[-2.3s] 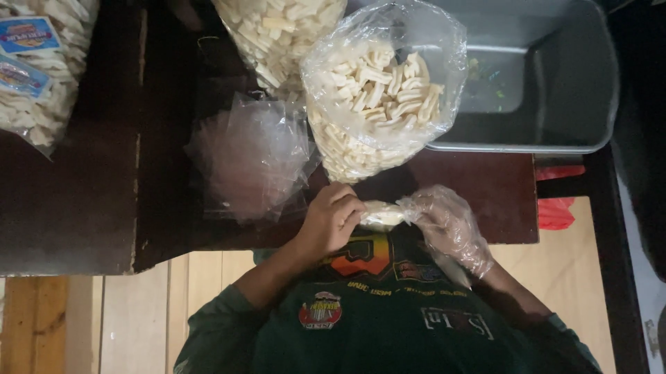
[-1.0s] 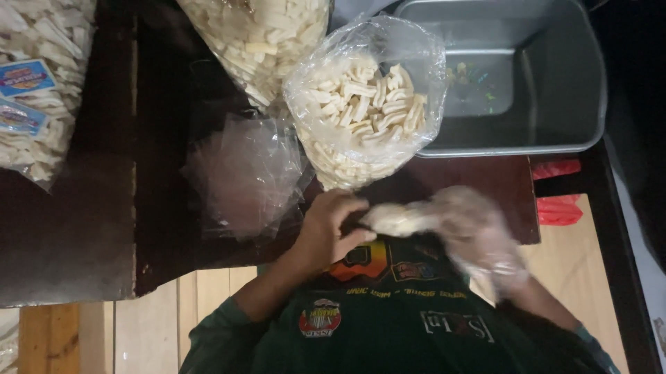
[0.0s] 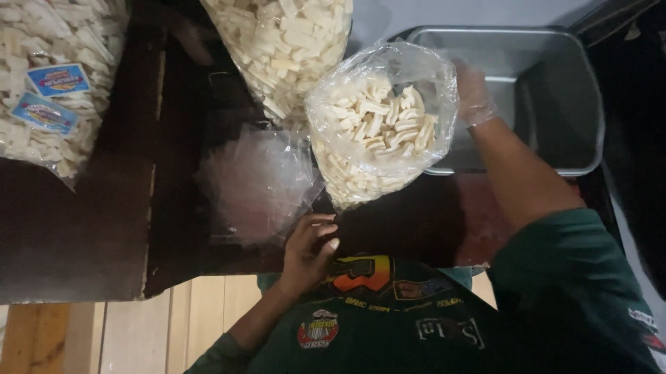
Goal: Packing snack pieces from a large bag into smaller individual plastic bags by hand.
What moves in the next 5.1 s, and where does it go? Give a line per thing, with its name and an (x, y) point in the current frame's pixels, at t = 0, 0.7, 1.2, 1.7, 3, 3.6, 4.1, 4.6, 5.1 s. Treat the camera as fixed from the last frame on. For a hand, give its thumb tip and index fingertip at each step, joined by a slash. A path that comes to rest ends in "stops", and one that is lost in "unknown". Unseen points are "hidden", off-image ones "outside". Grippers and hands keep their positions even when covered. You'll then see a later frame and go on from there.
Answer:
small clear plastic bag: hidden hidden hidden hidden (303, 188) (369, 238) (382, 227) (391, 219) (391, 225)
left hand: (335, 240)/(335, 229) (333, 243)/(332, 230) (311, 216)/(298, 201) (291, 198)/(278, 181) (308, 204)/(311, 199) (336, 241)/(351, 223) (391, 242)/(388, 225) (383, 212)/(382, 219) (379, 222)/(383, 223)
right hand: (439, 77)/(444, 70) (438, 69)/(437, 60) (490, 52)/(476, 54) (511, 198)/(496, 192) (409, 228)/(392, 205) (389, 233)/(396, 206) (392, 226)/(394, 217) (394, 205)/(405, 177) (391, 216)/(397, 201)

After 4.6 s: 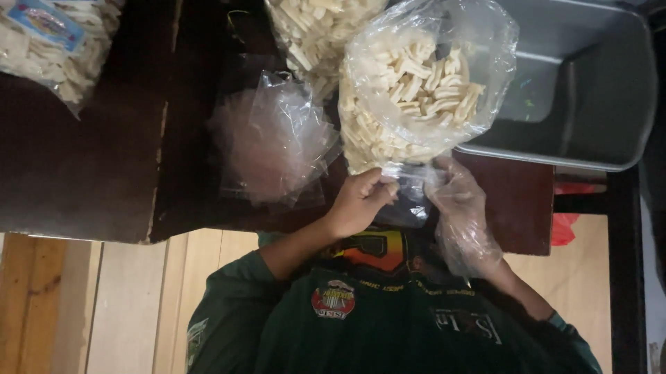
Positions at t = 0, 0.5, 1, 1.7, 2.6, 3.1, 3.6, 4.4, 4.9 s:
small clear plastic bag: (406, 193) (403, 199) (399, 192) (399, 200) (411, 192) (412, 194) (413, 193) (404, 198) (417, 204)
left hand: (397, 185)/(394, 192) (390, 195)/(393, 197) (392, 179)/(389, 192) (410, 193)/(395, 199) (415, 202)/(409, 203) (412, 204)/(411, 200) (412, 200)/(409, 201) (402, 193)/(395, 191) (429, 223)/(420, 190)
right hand: (414, 178)/(429, 150) (406, 190)/(415, 175) (427, 201)/(425, 195) (419, 197)/(422, 196) (418, 177)/(423, 179) (419, 177)/(412, 190) (412, 187)/(414, 192) (404, 205)/(402, 197) (405, 216)/(405, 204)

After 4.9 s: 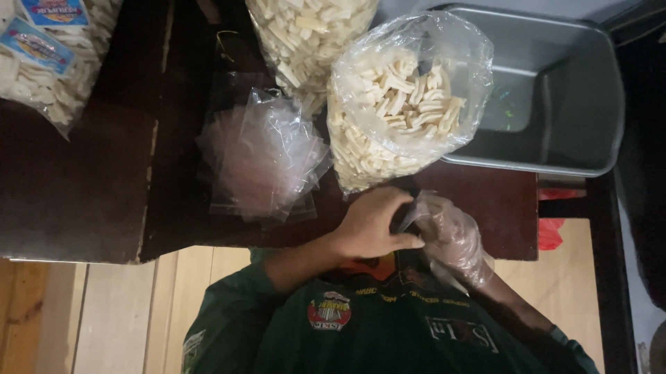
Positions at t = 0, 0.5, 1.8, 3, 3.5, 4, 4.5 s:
small clear plastic bag: (409, 215) (376, 213) (368, 210) (383, 206) (379, 199) (383, 203) (386, 198)
left hand: (421, 234)/(411, 201) (409, 222)/(411, 214) (396, 225)/(414, 208) (394, 245)/(387, 178) (393, 234)/(390, 173) (397, 242)/(391, 180) (397, 233)/(396, 173)
right hand: (398, 227)/(397, 216) (394, 240)/(395, 226) (392, 236)/(393, 224) (428, 82)/(400, 72) (432, 160)/(430, 148) (419, 140)/(408, 132) (398, 112)/(386, 109)

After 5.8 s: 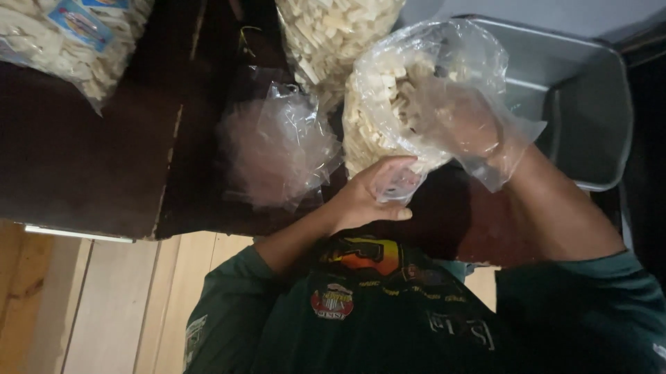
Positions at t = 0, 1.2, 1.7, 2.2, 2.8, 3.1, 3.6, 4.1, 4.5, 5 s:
small clear plastic bag: (398, 182) (397, 185) (394, 182) (394, 186) (392, 185) (391, 182) (400, 201) (398, 199) (399, 200) (397, 204)
few pale snack sticks: hidden hidden (456, 80) (417, 176) (394, 168) (380, 169) (403, 184) hidden hidden hidden
left hand: (410, 218)/(414, 156) (404, 218)/(413, 166) (405, 213)/(413, 162) (404, 212)/(407, 160) (408, 223)/(411, 168) (414, 222)/(413, 172) (413, 238)/(407, 195) (410, 227)/(416, 179) (403, 227)/(416, 174) (402, 240)/(416, 186)
right hand: (459, 94)/(428, 86) (469, 148)/(443, 73) (474, 83)/(468, 67) (418, 188)/(415, 160) (417, 191)/(416, 163) (427, 201)/(418, 173) (442, 209)/(423, 182) (383, 225)/(378, 204) (532, 233)/(444, 194) (430, 214)/(421, 208)

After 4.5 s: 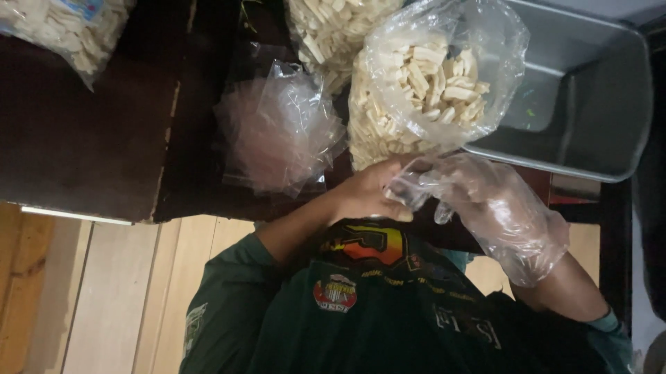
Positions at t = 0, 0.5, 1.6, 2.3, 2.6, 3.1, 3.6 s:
small clear plastic bag: (406, 188) (404, 193) (407, 173) stops
few pale snack sticks: hidden hidden (454, 129) (380, 182) stops
left hand: (409, 216)/(424, 161) (408, 229)/(424, 173) (408, 201)/(424, 150) (405, 205)/(421, 153) (406, 203)/(421, 150) (411, 201)/(427, 153) (412, 200)/(427, 152)
right hand: (553, 228)/(460, 185) (440, 204)/(431, 197) (486, 127)/(473, 105) (485, 123)/(441, 40) (492, 111)/(455, 61) (464, 103)/(451, 87) (476, 91)/(470, 69)

